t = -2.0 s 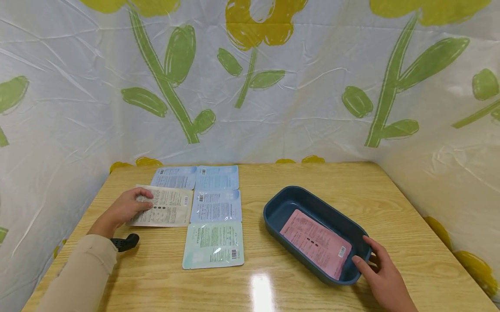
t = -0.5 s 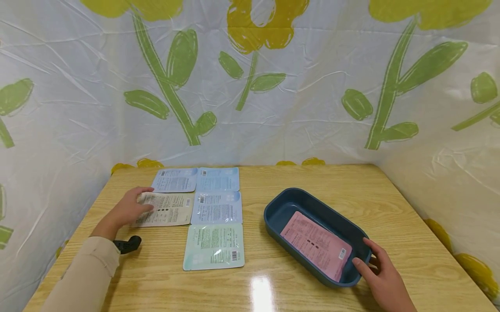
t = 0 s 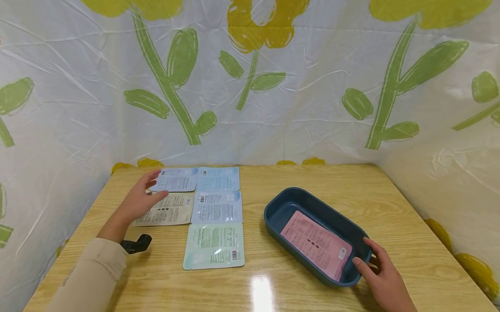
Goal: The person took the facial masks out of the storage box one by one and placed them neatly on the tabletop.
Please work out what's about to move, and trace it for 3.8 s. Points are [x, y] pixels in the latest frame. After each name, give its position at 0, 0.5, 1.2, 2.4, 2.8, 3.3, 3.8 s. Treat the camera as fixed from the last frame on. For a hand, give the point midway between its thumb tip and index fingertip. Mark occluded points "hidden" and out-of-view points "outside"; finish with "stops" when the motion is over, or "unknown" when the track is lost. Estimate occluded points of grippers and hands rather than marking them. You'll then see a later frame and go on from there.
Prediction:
left hand: [173, 181] [206, 188] [269, 203] [310, 213] [312, 215] [312, 218] [311, 221]

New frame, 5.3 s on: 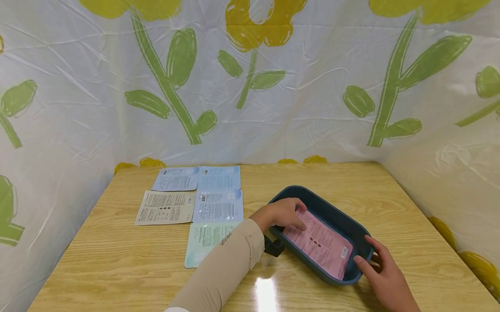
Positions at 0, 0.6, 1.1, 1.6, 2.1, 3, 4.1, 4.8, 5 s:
pink facial mask packet: [316, 243] [316, 240] [311, 230] [303, 220] [289, 216] [235, 219] [176, 230] [152, 237] [152, 240]
left hand: [315, 221] [316, 222] [315, 216] [306, 205] [290, 199] [238, 203] [177, 219] [152, 226] [152, 229]

